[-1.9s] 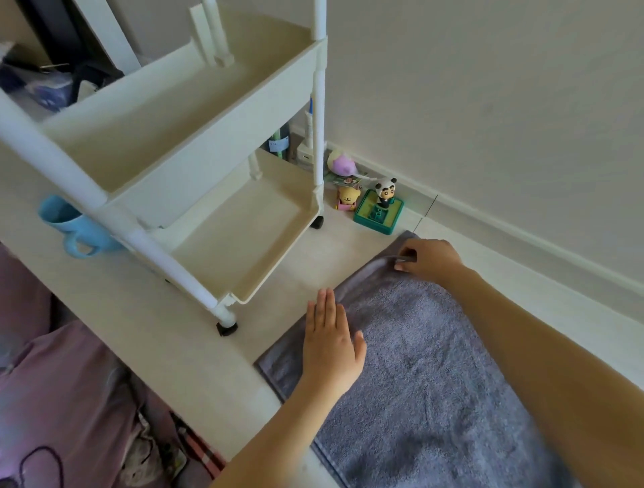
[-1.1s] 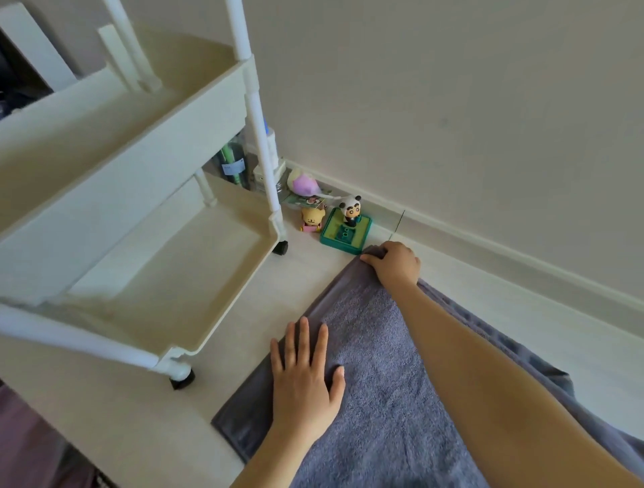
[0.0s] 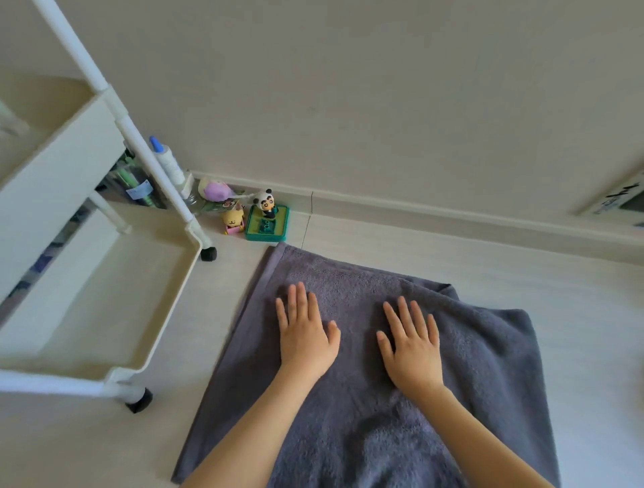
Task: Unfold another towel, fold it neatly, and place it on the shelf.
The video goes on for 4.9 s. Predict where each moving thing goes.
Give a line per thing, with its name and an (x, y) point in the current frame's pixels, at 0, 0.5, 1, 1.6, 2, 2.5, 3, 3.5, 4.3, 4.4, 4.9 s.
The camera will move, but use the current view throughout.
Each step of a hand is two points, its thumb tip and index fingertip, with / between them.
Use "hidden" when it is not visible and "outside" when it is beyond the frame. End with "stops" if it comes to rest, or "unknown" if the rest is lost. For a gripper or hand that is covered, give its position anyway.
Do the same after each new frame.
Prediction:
gray-purple towel: (367, 387) (382, 375) (391, 367) (391, 367) (403, 369) (393, 365) (392, 369) (390, 366) (386, 388) stops
left hand: (333, 321)/(312, 292) (402, 295)/(387, 266) (396, 293)/(381, 274) (393, 291)/(380, 269) (395, 291)/(379, 270) (394, 293)/(373, 269) (396, 294)/(377, 266) (462, 346)/(452, 311) (491, 437)/(483, 391) stops
right hand: (379, 326)/(385, 308) (453, 299)/(456, 288) (470, 305)/(455, 322) (510, 303)/(532, 338) (561, 270)/(546, 307) (526, 287)/(539, 304) (525, 280)/(533, 289) (502, 353)/(499, 328) (558, 435)/(570, 435) (560, 431)/(554, 445) (562, 438)/(591, 450)

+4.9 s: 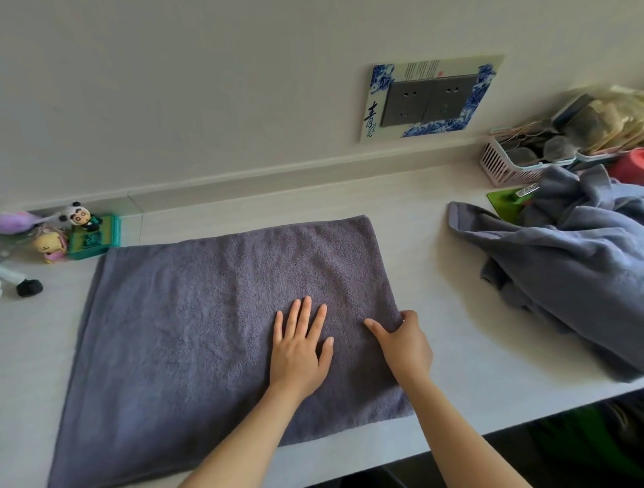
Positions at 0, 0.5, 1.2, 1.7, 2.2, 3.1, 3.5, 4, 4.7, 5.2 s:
gray-purple towel: (231, 337) (231, 335) (230, 340) (232, 335) (228, 333) (273, 318) (292, 331) (279, 332) (257, 339) (246, 341)
left hand: (328, 340)/(320, 309) (362, 368)/(361, 338) (365, 375)/(361, 350) (368, 383)/(369, 339) (367, 385)/(377, 345) (351, 287)/(349, 258) (296, 290)/(289, 262) (201, 357)/(194, 326) (143, 412)/(158, 388) (134, 483)/(166, 433)
right hand: (369, 316)/(397, 317) (394, 320)/(386, 344) (442, 390)/(414, 385) (450, 391)/(454, 375) (391, 385)/(402, 360) (402, 325)/(418, 294) (390, 266)/(398, 240) (334, 338)/(347, 307) (166, 479)/(179, 453) (158, 471)/(175, 462)

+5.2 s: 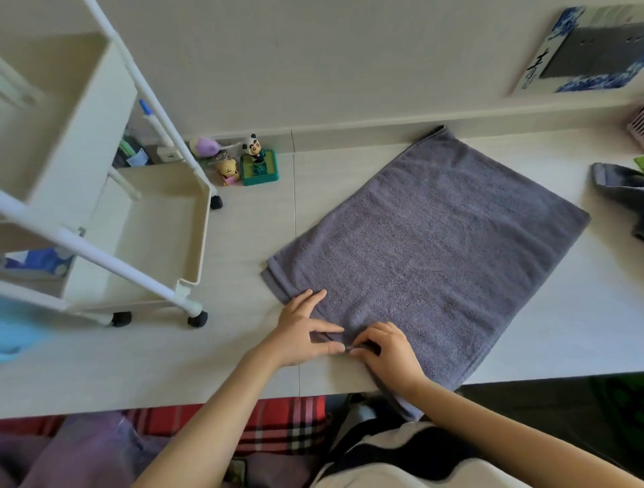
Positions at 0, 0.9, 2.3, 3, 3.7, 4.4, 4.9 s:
gray-purple towel: (428, 252) (475, 270) (476, 248) (478, 247) (479, 245) (471, 295) (468, 277)
left hand: (341, 346)/(344, 323) (426, 315)/(406, 312) (400, 249)/(404, 232) (423, 251)/(405, 243) (437, 322)/(438, 292) (435, 348)/(433, 350) (445, 208)/(421, 222)
right hand: (348, 346)/(354, 345) (522, 328)/(524, 341) (541, 255)/(540, 240) (541, 273)/(540, 258) (488, 322)/(487, 317) (505, 355)/(517, 367) (493, 214)/(497, 237)

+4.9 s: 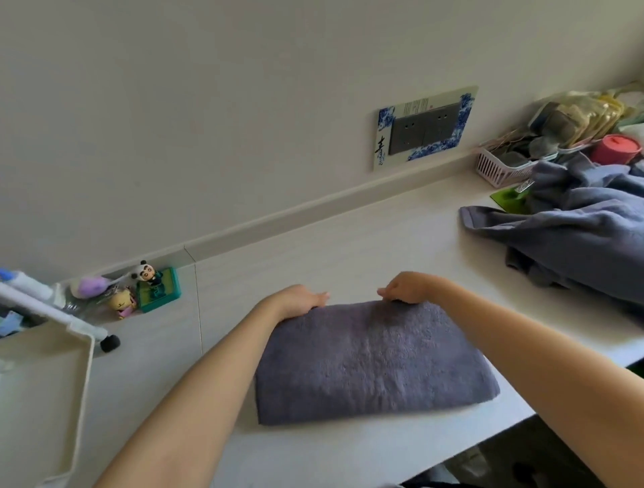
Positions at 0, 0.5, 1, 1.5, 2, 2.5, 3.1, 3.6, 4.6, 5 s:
gray-purple towel: (372, 357) (371, 353) (368, 350) (379, 347) (387, 357) (417, 343) (433, 335) (434, 342) (437, 342) (431, 347)
left hand: (332, 295)/(320, 309) (335, 303)/(327, 301) (313, 321)/(303, 312) (300, 340)/(279, 354) (335, 309)/(311, 309) (447, 301)/(424, 291) (460, 310)/(453, 307) (432, 333)/(414, 307) (400, 326)/(376, 310) (400, 337)/(394, 346)
right hand: (375, 290)/(388, 307) (380, 302)/(389, 297) (402, 311)/(409, 301) (358, 329)/(362, 308) (405, 330)/(392, 320) (496, 329)/(466, 337) (489, 313)/(466, 332) (473, 344)/(469, 319) (452, 326)/(469, 295) (446, 323)/(454, 335)

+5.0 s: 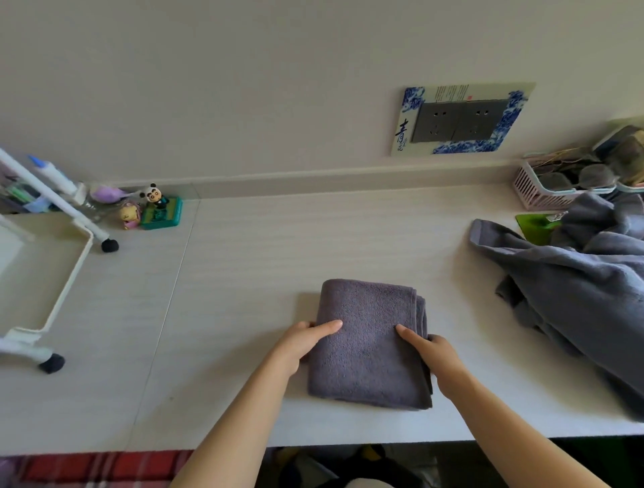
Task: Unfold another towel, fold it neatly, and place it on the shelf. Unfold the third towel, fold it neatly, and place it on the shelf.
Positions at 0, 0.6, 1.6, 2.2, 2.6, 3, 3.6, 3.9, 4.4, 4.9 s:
gray-purple towel: (369, 342) (252, 311) outside outside outside outside outside stops
gray-purple towel: (584, 287) (584, 287) (584, 287) (584, 287) (584, 287) (584, 287) (584, 287) (584, 287) (584, 287) (625, 296)
left hand: (342, 323)/(338, 330) (215, 305)/(220, 301) outside outside outside outside outside (30, 94)/(44, 89) (440, 182)/(432, 201) (600, 256)/(588, 262)
right hand: (396, 326)/(404, 341) (262, 286)/(277, 290) outside outside outside outside outside (124, 110)/(108, 91) (502, 221)/(501, 207) outside

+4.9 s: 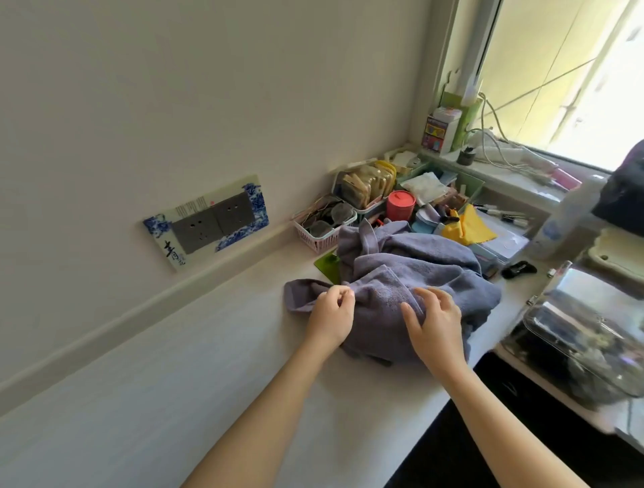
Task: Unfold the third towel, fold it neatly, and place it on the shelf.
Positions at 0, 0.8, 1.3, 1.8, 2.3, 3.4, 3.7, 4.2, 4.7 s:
gray-purple towel: (402, 287) (385, 301) outside outside outside outside outside outside outside
left hand: (351, 290)/(352, 294) (225, 272)/(251, 279) outside outside outside outside outside outside outside
right hand: (404, 306)/(414, 291) (322, 282)/(324, 289) outside outside outside outside outside outside/(110, 487) outside

